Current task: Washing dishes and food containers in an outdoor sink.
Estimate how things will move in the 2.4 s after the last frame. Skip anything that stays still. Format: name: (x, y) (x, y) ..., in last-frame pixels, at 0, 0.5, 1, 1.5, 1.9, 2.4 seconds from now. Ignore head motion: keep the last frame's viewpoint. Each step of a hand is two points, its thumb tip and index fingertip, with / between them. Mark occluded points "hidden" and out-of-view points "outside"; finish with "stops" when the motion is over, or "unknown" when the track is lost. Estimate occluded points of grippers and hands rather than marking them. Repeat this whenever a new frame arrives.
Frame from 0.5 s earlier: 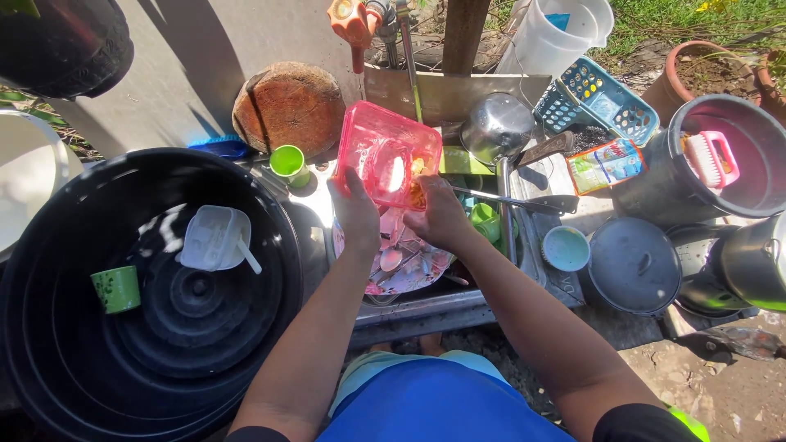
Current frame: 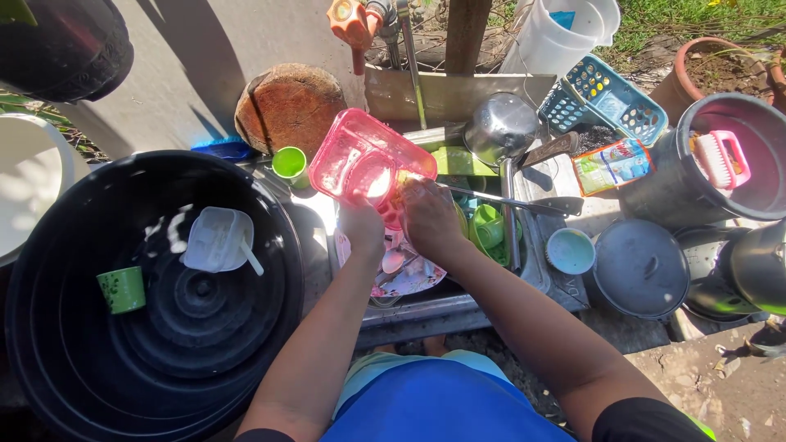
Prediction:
pink plastic food container: (371, 166) (372, 161) (375, 174) (371, 185) stops
yellow-orange sponge: (408, 184) (406, 182) (417, 200) (404, 195) (396, 180) hidden
left hand: (353, 192)/(351, 188) (360, 192)/(351, 186) (361, 196)/(352, 187) (354, 203)/(341, 188) (359, 207)/(345, 198) (361, 206)/(350, 196)
right hand: (395, 212)/(392, 198) (401, 211)/(405, 194) (424, 193)/(426, 187) (395, 200)/(407, 187) (395, 192)/(397, 172) (395, 184)/(396, 165)

